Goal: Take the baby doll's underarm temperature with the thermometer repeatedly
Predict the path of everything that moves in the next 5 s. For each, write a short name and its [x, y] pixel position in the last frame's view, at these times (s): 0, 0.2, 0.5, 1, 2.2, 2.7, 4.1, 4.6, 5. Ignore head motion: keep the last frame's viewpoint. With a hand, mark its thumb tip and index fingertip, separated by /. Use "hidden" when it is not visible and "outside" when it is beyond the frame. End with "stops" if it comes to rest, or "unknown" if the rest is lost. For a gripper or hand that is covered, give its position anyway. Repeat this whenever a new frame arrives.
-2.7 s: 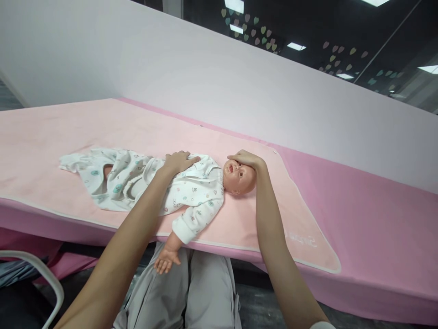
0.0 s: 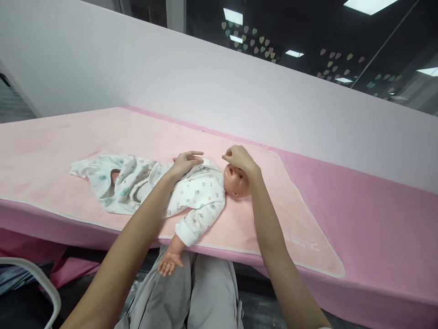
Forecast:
thermometer with blue end: hidden hidden [212, 161] [213, 150] [204, 151] [205, 152] [204, 152] [224, 155] [243, 213]
left hand: [206, 162]/[204, 155] [205, 160]/[204, 154] [204, 160]/[204, 154] [198, 159]/[200, 160] [187, 150]/[188, 148] [187, 150]/[188, 150] [186, 148]/[184, 155] [207, 163]/[206, 168] [212, 180]/[213, 179]
right hand: [225, 159]/[226, 163] [206, 166]/[211, 167] [216, 160]/[219, 166] [231, 138]/[230, 150] [223, 160]/[222, 160] [223, 160]/[222, 162] [222, 151]/[225, 162] [246, 154]/[246, 169] [253, 222]/[253, 234]

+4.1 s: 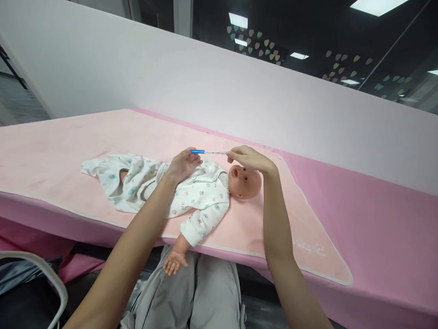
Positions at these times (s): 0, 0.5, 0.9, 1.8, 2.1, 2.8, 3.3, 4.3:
thermometer with blue end: [209, 153] [229, 156] [247, 215] hidden hidden hidden [238, 205] [238, 205]
left hand: [192, 149]/[190, 156] [212, 164]/[211, 169] [217, 181]/[218, 180] [216, 174]/[217, 175] [216, 173]/[217, 174] [215, 176]/[216, 176] [214, 184]/[217, 178] [216, 183]/[218, 180]
right hand: [228, 153]/[231, 164] [252, 155]/[251, 170] [257, 224]/[257, 236] [217, 177]/[217, 184] [219, 185]/[215, 184] [219, 181]/[215, 177] stops

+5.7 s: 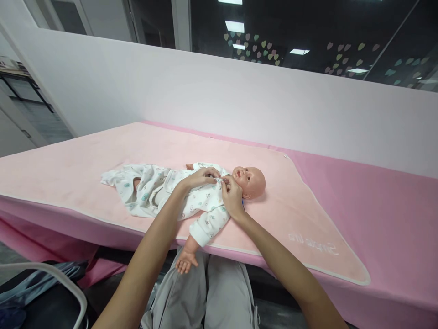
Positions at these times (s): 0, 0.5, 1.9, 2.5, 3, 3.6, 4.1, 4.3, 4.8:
doll's white patterned onesie: [174, 191] [173, 192] [160, 194] [162, 194] stops
left hand: [218, 182]/[221, 179] [219, 180]/[220, 182] [199, 184]/[202, 183] [202, 190]/[204, 184] [201, 190]/[204, 185] [201, 189]/[204, 186] [200, 188]/[202, 186] stops
right hand: [224, 182]/[220, 180] [223, 183]/[220, 180] [203, 187]/[199, 184] [207, 188]/[203, 188] [208, 186]/[203, 187] [208, 186]/[202, 186] [207, 186]/[201, 185] [207, 185]/[202, 185] [202, 187]/[198, 183]

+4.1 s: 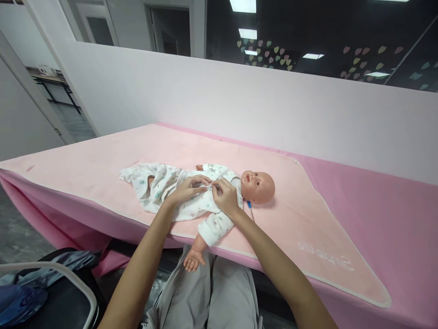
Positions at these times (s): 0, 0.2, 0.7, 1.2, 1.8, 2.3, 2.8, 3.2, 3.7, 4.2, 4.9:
thermometer with blue end: [251, 211] [251, 211] [251, 211] [251, 211] [251, 211] [251, 211] [251, 211] [251, 211] [251, 211] [253, 215] [262, 217]
left hand: [210, 189]/[211, 187] [210, 189]/[211, 186] [207, 187]/[212, 184] [192, 196]/[197, 190] [193, 192]/[197, 190] [192, 192]/[197, 191] [190, 191]/[193, 191] [191, 190]/[194, 189] [189, 188]/[194, 187] [229, 168]/[232, 166] [229, 172]/[233, 170]
right hand: [216, 187]/[210, 186] [216, 186]/[211, 186] [212, 188]/[208, 184] [206, 190]/[199, 187] [205, 188]/[204, 188] [209, 187]/[204, 184] [209, 188]/[204, 185] [209, 188]/[204, 185] [218, 192]/[214, 186] [261, 224]/[257, 221] [259, 208]/[260, 223]

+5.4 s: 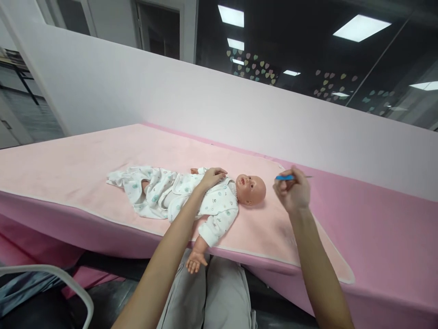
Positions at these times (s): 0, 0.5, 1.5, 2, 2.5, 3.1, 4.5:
thermometer with blue end: [293, 177] [260, 184] [275, 206] [246, 212] hidden hidden hidden
left hand: [224, 175]/[227, 174] [225, 175]/[228, 174] [224, 176]/[228, 175] [227, 186]/[227, 185] stops
right hand: [272, 171]/[263, 184] [264, 169]/[262, 176] [266, 200]/[273, 215] [247, 214]/[239, 212] [225, 185]/[218, 180] [226, 188]/[220, 179] [228, 189]/[222, 182]

